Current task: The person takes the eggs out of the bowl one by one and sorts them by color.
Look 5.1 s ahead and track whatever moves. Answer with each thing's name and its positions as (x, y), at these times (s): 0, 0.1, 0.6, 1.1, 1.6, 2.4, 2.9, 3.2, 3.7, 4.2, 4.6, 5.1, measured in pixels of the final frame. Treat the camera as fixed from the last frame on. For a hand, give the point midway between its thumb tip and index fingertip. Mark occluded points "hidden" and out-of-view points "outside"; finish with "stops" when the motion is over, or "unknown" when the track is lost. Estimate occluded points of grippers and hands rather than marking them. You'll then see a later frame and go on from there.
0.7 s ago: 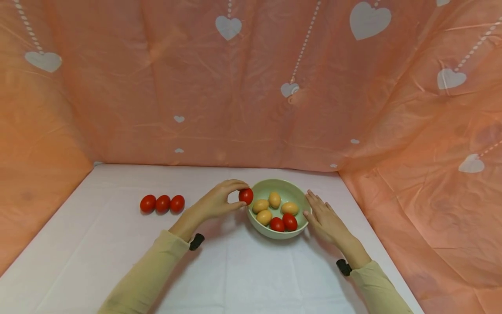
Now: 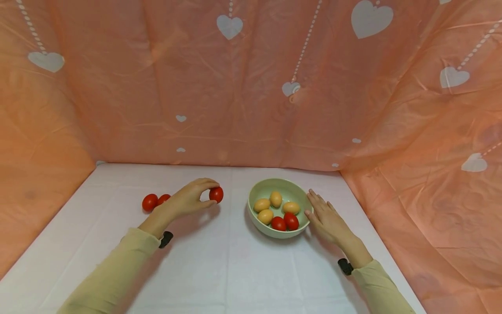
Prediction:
red egg: (216, 194) (213, 195) (200, 199) (195, 201) stops
left hand: (214, 196) (211, 197) (198, 200) (194, 203) (192, 203) (199, 198) (222, 194) (239, 193) (261, 197) (277, 212) (280, 221) (283, 225)

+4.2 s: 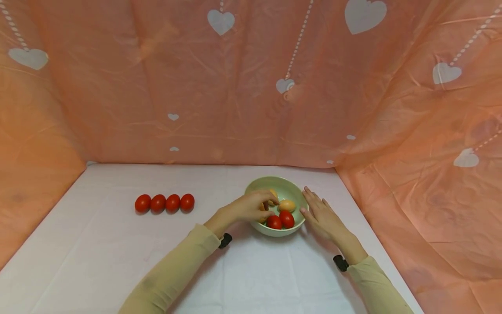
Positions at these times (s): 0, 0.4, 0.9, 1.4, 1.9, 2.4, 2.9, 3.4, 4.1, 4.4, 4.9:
red egg: (274, 222) (274, 222) (278, 223) (278, 221) (277, 219) (278, 216) (271, 201) (253, 194) (226, 192) (218, 195) (207, 200)
left hand: (273, 211) (275, 220) (278, 223) (278, 221) (277, 220) (277, 216) (269, 203) (251, 195) (223, 193) (216, 196) (206, 201)

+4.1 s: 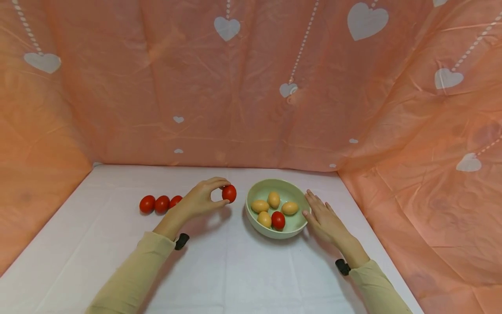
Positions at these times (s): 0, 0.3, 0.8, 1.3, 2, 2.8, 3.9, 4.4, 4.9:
red egg: (229, 194) (221, 196) (211, 202) (207, 203) stops
left hand: (227, 194) (219, 197) (209, 202) (205, 203) (203, 203) (215, 193) (264, 201) (275, 210) (280, 218)

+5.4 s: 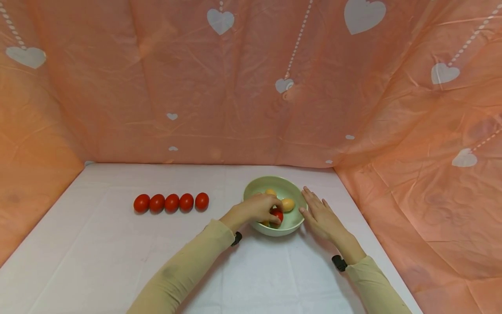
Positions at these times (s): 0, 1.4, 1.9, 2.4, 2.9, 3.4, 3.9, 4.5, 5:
red egg: (277, 216) (278, 203) (265, 194) (245, 185) (228, 185) (219, 194) (217, 199) stops
left hand: (279, 219) (278, 204) (264, 195) (245, 186) (227, 186) (219, 194) (217, 199) stops

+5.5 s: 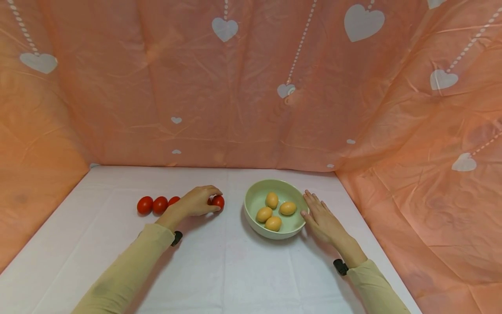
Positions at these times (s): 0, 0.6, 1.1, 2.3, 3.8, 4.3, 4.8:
left hand: (218, 203) (225, 196) (245, 194) (274, 197) (275, 200) (274, 197) (265, 194)

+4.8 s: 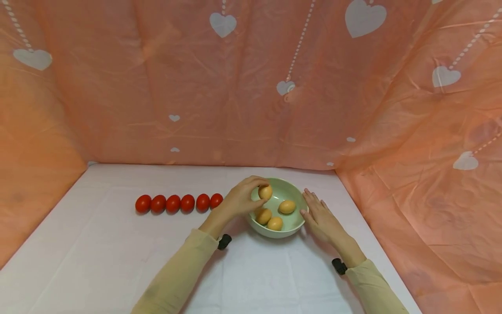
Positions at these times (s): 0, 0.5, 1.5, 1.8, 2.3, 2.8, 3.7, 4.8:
yellow egg: (265, 192) (250, 191) (198, 203) (179, 207) (150, 218) (129, 231) (127, 238) hidden
left hand: (264, 193) (248, 193) (196, 205) (177, 210) (148, 221) (129, 232) (128, 240) (152, 220)

